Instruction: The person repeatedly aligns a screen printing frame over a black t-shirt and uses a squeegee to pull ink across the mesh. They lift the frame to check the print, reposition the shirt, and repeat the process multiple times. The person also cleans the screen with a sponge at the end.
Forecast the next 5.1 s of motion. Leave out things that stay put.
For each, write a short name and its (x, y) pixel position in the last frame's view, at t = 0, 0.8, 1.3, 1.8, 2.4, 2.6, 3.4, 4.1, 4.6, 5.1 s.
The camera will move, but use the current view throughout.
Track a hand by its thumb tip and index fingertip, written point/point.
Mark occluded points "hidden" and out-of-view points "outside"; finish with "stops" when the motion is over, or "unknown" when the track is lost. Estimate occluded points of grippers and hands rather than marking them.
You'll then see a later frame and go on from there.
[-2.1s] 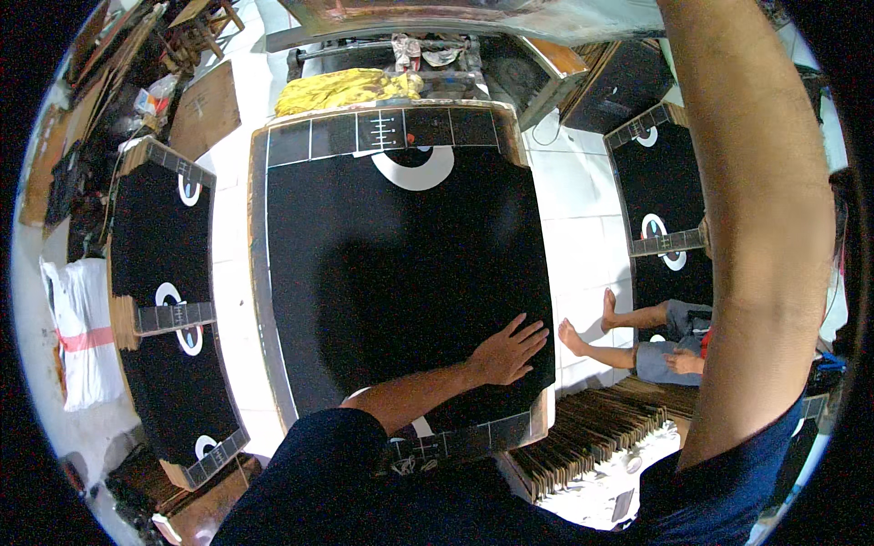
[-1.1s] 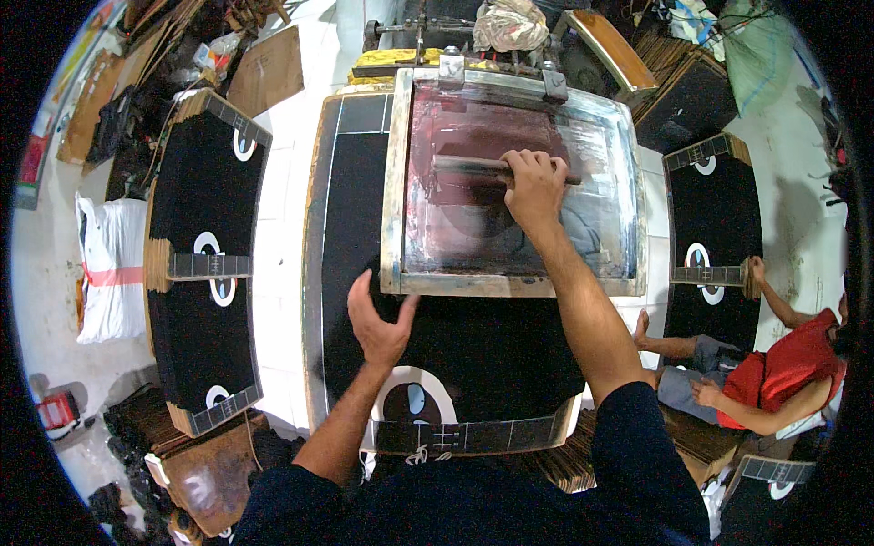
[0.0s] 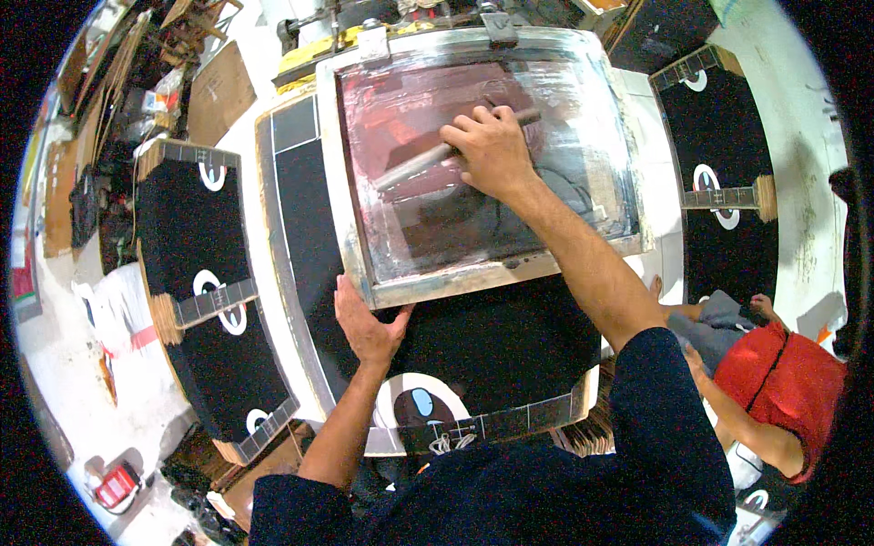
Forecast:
screen printing frame: (485, 164) (478, 164) (478, 168) (487, 156) (491, 151) (489, 149) outside outside (454, 124) (462, 144)
ink-stained squeegee: (457, 150) (469, 141) (461, 121) (477, 161) (495, 201) (504, 224) (503, 5) hidden (423, 118) (479, 236)
black t-shirt on board: (444, 317) (444, 317) (444, 317) (444, 317) (444, 317) (444, 317) (482, 321) (725, 409) stops
left hand: (410, 303)/(346, 277) (419, 307)/(354, 280) (423, 301)/(357, 274) (427, 298)/(359, 271) (419, 292)/(358, 266) (416, 296)/(337, 269) (416, 395)/(417, 388) (270, 362)/(271, 353) (276, 267)/(316, 231) (349, 283)/(385, 283)
right hand: (464, 160)/(451, 140) (469, 152)/(465, 125) (468, 128)/(460, 102) (486, 175)/(476, 151) (507, 209)/(493, 184) (524, 244)/(517, 211) unknown

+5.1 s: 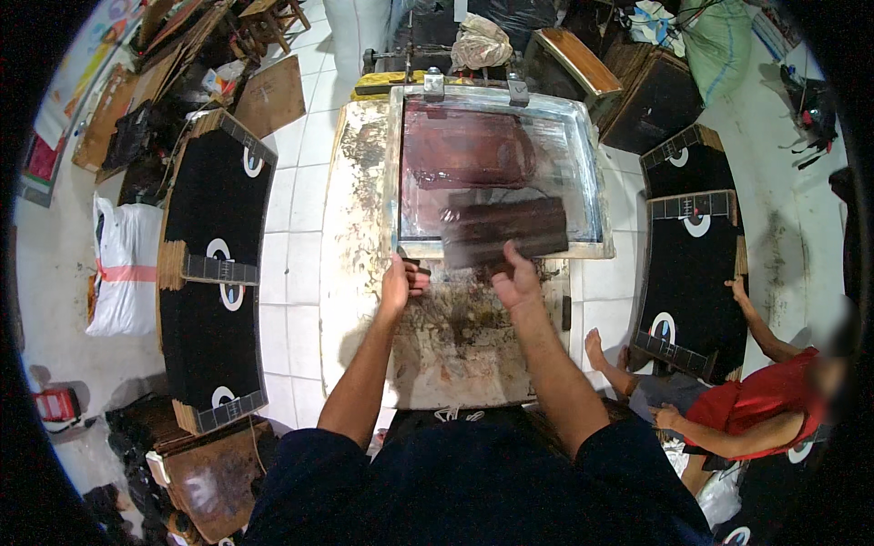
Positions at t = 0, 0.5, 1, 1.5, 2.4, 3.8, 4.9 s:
ink-stained squeegee: (505, 229) (478, 248) (491, 247) stops
yellow sponge: hidden hidden hidden hidden (525, 37) (479, 103) (479, 111)
left hand: (395, 250)/(419, 264) (427, 265)/(432, 267) (394, 284)/(403, 282) (479, 331)/(454, 331) (467, 100)/(445, 95) (505, 57)/(491, 62) (509, 50)/(492, 51)
right hand: (509, 239)/(505, 236) (476, 265)/(475, 270) (565, 327)/(558, 332) (669, 306)/(667, 306) (614, 161)/(616, 162) (476, 117)/(478, 114) (475, 95)/(477, 98)

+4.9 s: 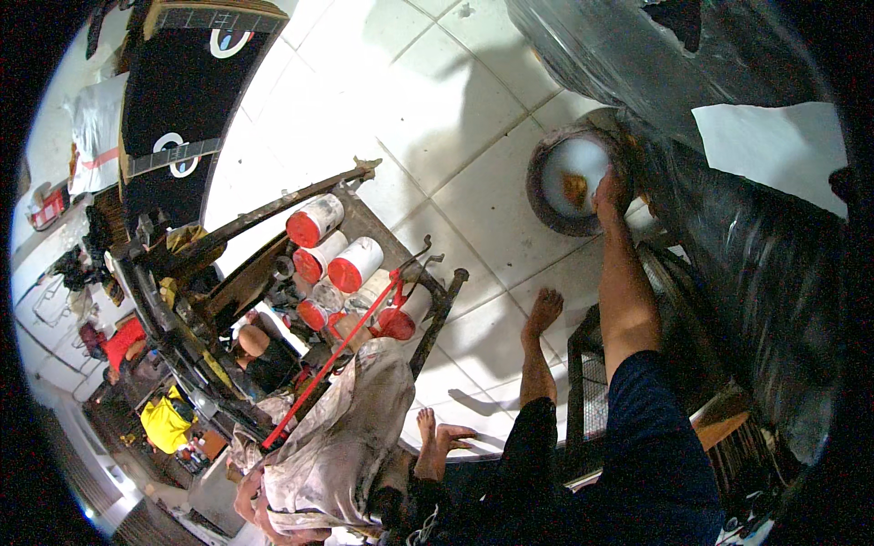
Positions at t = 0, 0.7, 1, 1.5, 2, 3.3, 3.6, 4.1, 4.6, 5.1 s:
yellow sponge: (575, 188) (600, 191) (613, 214) (655, 231) (247, 446) (211, 377) (267, 431) (262, 425) (225, 373) (215, 368)
left hand: (309, 502)/(271, 476) (328, 492)/(287, 462) (345, 478)/(303, 455) (337, 535)/(259, 486) (262, 460)/(254, 459) (253, 419)/(250, 424) stops
right hand: (603, 164)/(605, 167) (624, 177)/(615, 176) (623, 185)/(612, 185) (681, 194)/(659, 174) (265, 447)/(250, 427) (219, 373)/(213, 367) (273, 424)/(267, 416) (272, 422)/(268, 416) (241, 375)/(243, 372) (225, 366)/(224, 362)

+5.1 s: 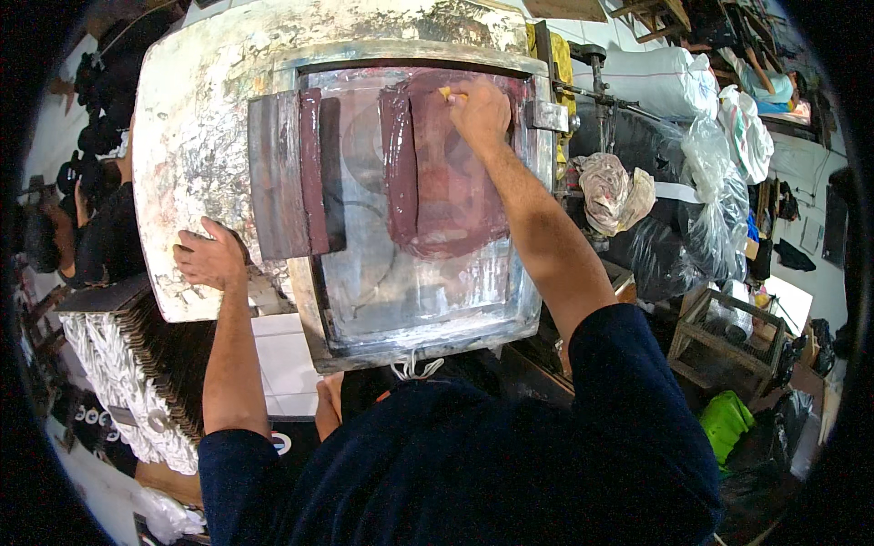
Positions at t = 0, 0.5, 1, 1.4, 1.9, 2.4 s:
screen printing frame: (414, 205) (414, 205) (414, 205) (414, 205) (416, 212) (428, 261)
yellow sponge: (449, 94) (450, 96) (447, 96) (453, 212) (537, 327) (478, 359)
left hand: (206, 219)/(181, 231) (207, 219)/(182, 232) (209, 220)/(184, 232) (208, 220)/(192, 224) (290, 215)/(282, 215) (250, 232)/(263, 219)
right hand: (455, 104)/(456, 101) (452, 110)/(454, 104) (452, 104)/(450, 97) (458, 206)/(457, 199) (550, 323)/(542, 301) (493, 350)/(483, 340)

